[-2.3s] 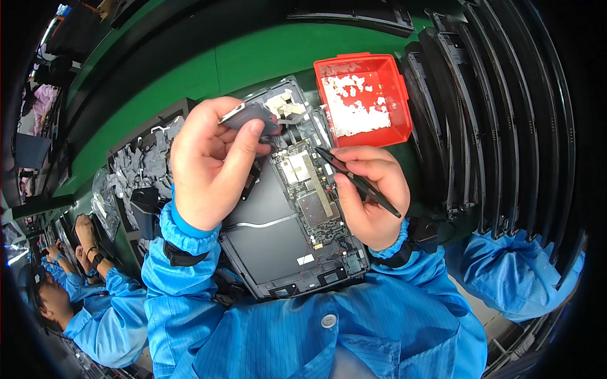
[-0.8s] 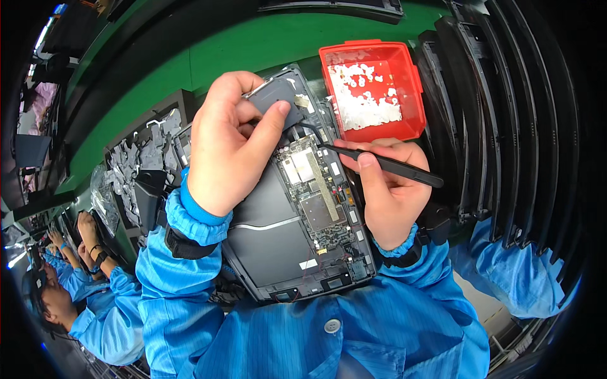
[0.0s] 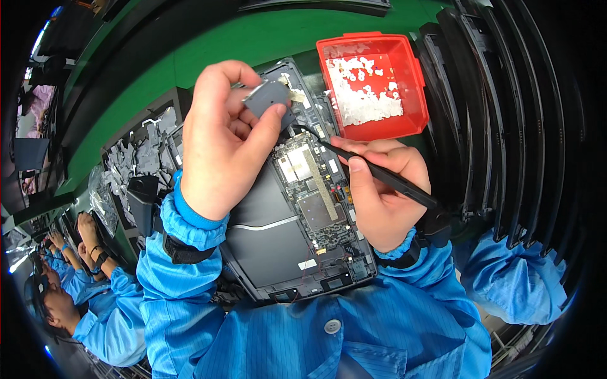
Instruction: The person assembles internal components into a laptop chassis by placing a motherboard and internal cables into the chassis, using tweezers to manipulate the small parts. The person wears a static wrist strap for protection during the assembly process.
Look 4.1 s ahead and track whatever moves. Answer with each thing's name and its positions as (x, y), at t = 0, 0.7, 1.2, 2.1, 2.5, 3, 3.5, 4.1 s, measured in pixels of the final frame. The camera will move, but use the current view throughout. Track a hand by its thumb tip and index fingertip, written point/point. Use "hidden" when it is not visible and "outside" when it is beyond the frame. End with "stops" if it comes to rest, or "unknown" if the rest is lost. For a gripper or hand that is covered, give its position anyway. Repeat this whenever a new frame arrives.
black curved tweezers: (372, 169) (381, 158) (372, 156) (373, 168) (368, 174) (365, 174) (361, 176) (361, 180)
gray speaker module with wires: (268, 99) (257, 104) (262, 104) (272, 105) stops
left hand: (275, 104)/(258, 84) (275, 117)/(261, 94) unknown
right hand: (350, 163)/(367, 156) (361, 164)/(375, 148) (360, 166)/(372, 149) (352, 169)/(374, 156) (346, 172)/(371, 163) (341, 172)/(370, 167) (338, 173)/(364, 169) (336, 172)/(361, 172)

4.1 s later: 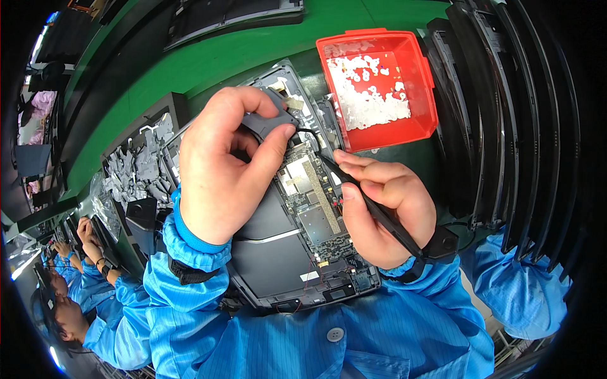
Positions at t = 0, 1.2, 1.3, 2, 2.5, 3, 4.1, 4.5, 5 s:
black curved tweezers: (365, 197) (371, 171) (372, 172) (368, 187) (368, 187) (363, 193) (375, 169) (374, 185) (373, 188)
gray speaker module with wires: (268, 118) (251, 116) (252, 116) (261, 119) (260, 121) (262, 118) (254, 115) (263, 121) (264, 119)
left hand: (277, 133)/(267, 109) (271, 132)/(247, 107) (274, 133)/(250, 109) (278, 128)/(265, 109) (276, 132)/(262, 110) (278, 128)/(266, 110) (271, 132)/(251, 105) (278, 134)/(263, 114) (278, 132)/(264, 111)
right hand: (338, 188)/(365, 190) (368, 182)/(386, 167) (369, 183)/(386, 169) (348, 190)/(376, 190) (348, 190)/(375, 188) (344, 192)/(371, 191) (365, 181)/(384, 164) (353, 188)/(380, 185) (348, 193)/(374, 187)

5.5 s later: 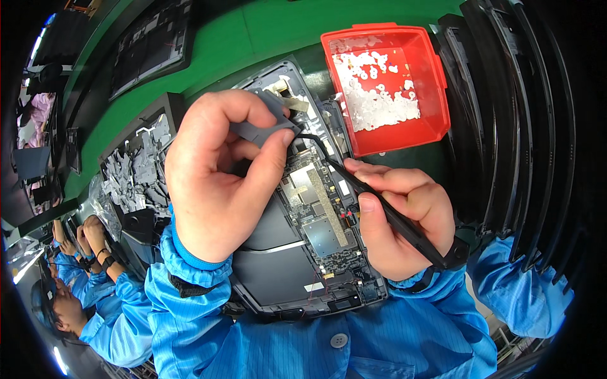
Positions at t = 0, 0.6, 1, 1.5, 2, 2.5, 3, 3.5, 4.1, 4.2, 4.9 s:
black curved tweezers: (379, 202) (375, 204) (371, 208) (406, 207) (400, 254) (410, 70) outside outside hidden hidden hidden
open laptop chassis with motherboard: (286, 205) (286, 205) (286, 205) (286, 205) (281, 243) hidden hidden hidden (88, 119) stops
open laptop chassis with motherboard: (151, 48) (151, 48) (151, 48) (151, 48) (151, 48) (151, 48) (145, 56) (99, 54) (88, 173) (95, 168) (205, 159)
left hand: (280, 140)/(267, 116) (276, 137)/(259, 113) (291, 154)/(273, 123) (263, 161)/(253, 116) (232, 238)/(193, 210) (63, 126)/(61, 105) (158, 62)/(152, 73) (91, 70)/(97, 61) (88, 207)/(93, 184) (93, 203)/(100, 179) (179, 201)/(179, 176)
right hand: (350, 203)/(389, 201) (346, 204)/(377, 207) (346, 204)/(379, 210) (373, 198)/(404, 182) (376, 252)/(383, 241) (191, 15)/outside outside outside outside outside outside

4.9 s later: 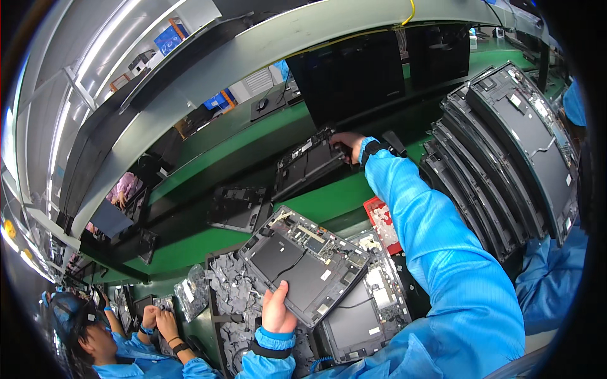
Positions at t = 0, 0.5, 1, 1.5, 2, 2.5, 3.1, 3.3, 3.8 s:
open laptop chassis with motherboard: (303, 263) (309, 255) (317, 259) (335, 293) (310, 133) (179, 64) hidden hidden hidden
open laptop chassis with motherboard: (308, 163) (326, 235) (324, 292) (340, 336) hidden (119, 52) hidden hidden hidden
left hand: (284, 283)/(284, 272) (293, 273)/(296, 265) (276, 275)/(295, 263) (279, 323)/(300, 302) (93, 163)/(117, 115) (80, 75)/(117, 57) (77, 137)/(92, 94) (306, 343)/(317, 334) (383, 323)/(384, 319)
right hand: (329, 140)/(336, 143) (355, 220)/(356, 223) (342, 301)/(345, 297) (407, 317)/(416, 321) unknown

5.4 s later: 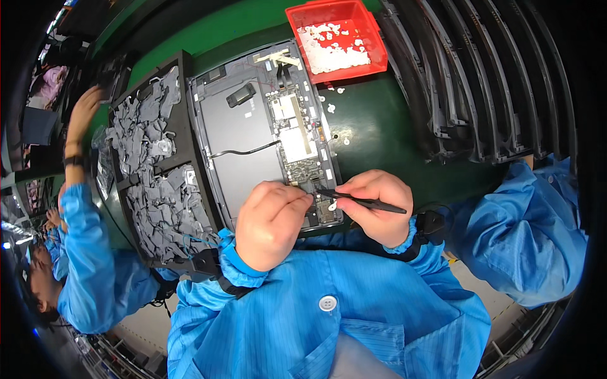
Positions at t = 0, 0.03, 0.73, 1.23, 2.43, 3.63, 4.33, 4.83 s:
black curved tweezers: (362, 201) (361, 201) (359, 204) (376, 199) (362, 208) (379, 155) (339, 122) (354, 111)
gray speaker module with wires: hidden hidden hidden hidden hidden hidden (236, 77) (261, 70)
left hand: (298, 206)/(308, 198) (297, 207)/(307, 198) (297, 214)/(309, 199) (301, 216)/(314, 192) (293, 219)/(309, 196) (154, 107)/(150, 103) (238, 81)/(240, 68) (261, 68)/(264, 60)
right hand: (334, 205)/(353, 195) (334, 205)/(353, 196) (332, 206)/(352, 198) (346, 201)/(364, 194) (338, 210)/(349, 198) (357, 158)/(366, 144) (319, 117)/(334, 107) (338, 110)/(352, 103)

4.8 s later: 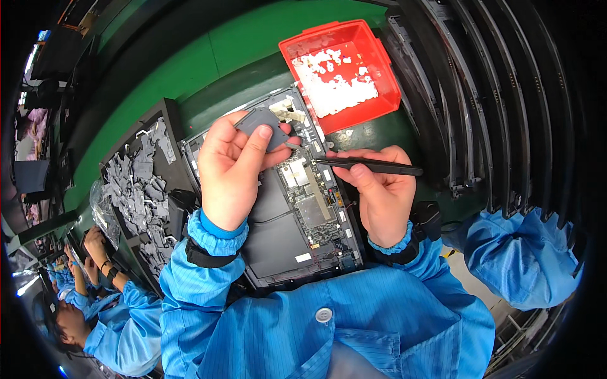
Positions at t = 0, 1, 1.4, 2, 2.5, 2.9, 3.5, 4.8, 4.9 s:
black curved tweezers: (368, 165) (360, 183) (357, 182) (354, 190) (347, 197) (346, 194) (358, 165) (358, 185) (358, 185)
gray speaker module with wires: (264, 128) (273, 138) (270, 135) (270, 129) (274, 127) (276, 127) (259, 128) (269, 134) (269, 134)
left hand: (264, 128)/(265, 114) (279, 145)/(260, 130) (278, 141)/(256, 127) (274, 134)/(254, 116) (284, 145)/(254, 117) (297, 154)/(256, 116) (270, 136)/(245, 106) (283, 143)/(260, 116) (284, 143)/(259, 116)
right hand: (352, 166)/(365, 156) (341, 181)/(358, 177) (340, 180)/(356, 177) (334, 181)/(352, 181) (324, 186)/(348, 193) (324, 184)/(347, 187) (345, 170)/(363, 160) (336, 183)/(359, 178) (336, 184)/(359, 180)

